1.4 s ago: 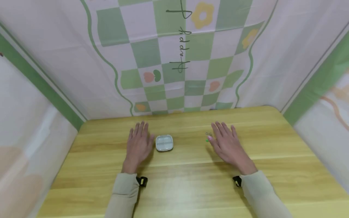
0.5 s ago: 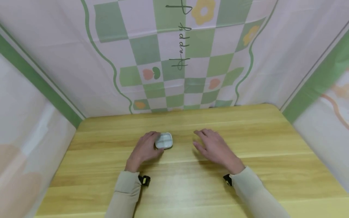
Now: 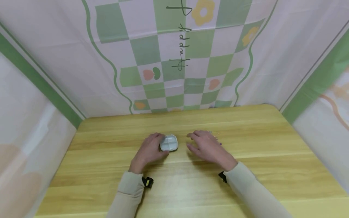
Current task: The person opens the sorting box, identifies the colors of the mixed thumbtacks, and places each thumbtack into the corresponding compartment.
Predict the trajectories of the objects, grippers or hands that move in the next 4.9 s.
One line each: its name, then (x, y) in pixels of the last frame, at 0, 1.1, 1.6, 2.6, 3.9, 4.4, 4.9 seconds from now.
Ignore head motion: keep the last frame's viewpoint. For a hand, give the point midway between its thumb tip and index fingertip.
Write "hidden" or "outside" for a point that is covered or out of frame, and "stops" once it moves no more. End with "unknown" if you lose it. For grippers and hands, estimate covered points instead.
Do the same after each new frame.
small white compartment box with clear hinged lid: (169, 143) (181, 149) stops
left hand: (175, 144) (189, 149) (186, 149) (185, 150) stops
right hand: (194, 141) (189, 150) (190, 152) (191, 153) (192, 153) (192, 152) (191, 150)

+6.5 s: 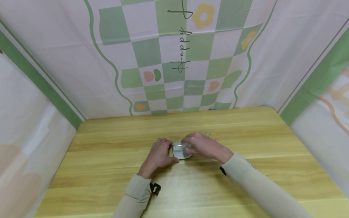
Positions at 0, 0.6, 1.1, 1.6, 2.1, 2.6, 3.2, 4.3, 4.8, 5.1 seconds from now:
right hand: (190, 147) (190, 145) (190, 145) (189, 143) (189, 140) (189, 137) (189, 135) (188, 135) (190, 133) (198, 129)

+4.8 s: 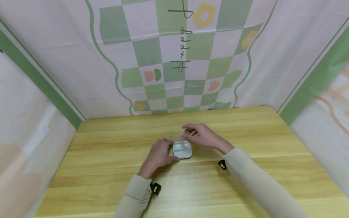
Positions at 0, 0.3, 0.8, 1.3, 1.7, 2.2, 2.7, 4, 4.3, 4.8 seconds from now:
right hand: (190, 132) (198, 129) (214, 135) (224, 141) (226, 144) (226, 144) (226, 144) (218, 141) (213, 139) (208, 139)

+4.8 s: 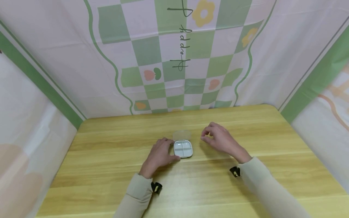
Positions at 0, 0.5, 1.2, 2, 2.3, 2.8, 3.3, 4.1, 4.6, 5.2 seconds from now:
right hand: (209, 138) (203, 139) (196, 142) (194, 144) (194, 145) (194, 145) (194, 145) (194, 145) stops

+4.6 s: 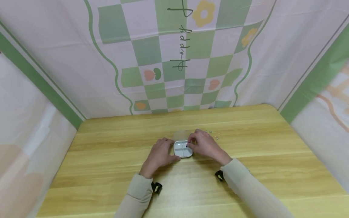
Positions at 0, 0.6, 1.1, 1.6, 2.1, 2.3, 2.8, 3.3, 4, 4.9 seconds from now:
right hand: (195, 145) (197, 144) (201, 141) (206, 138) (213, 135) (216, 135) (217, 137) (215, 138) (214, 139) unknown

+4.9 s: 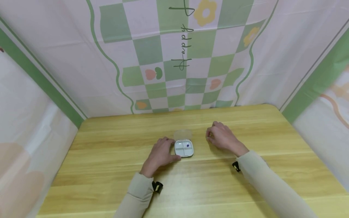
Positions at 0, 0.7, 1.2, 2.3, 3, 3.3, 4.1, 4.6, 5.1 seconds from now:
green thumbtack: hidden (204, 137) (202, 139) (194, 143) (191, 146) (191, 148) (190, 149) stops

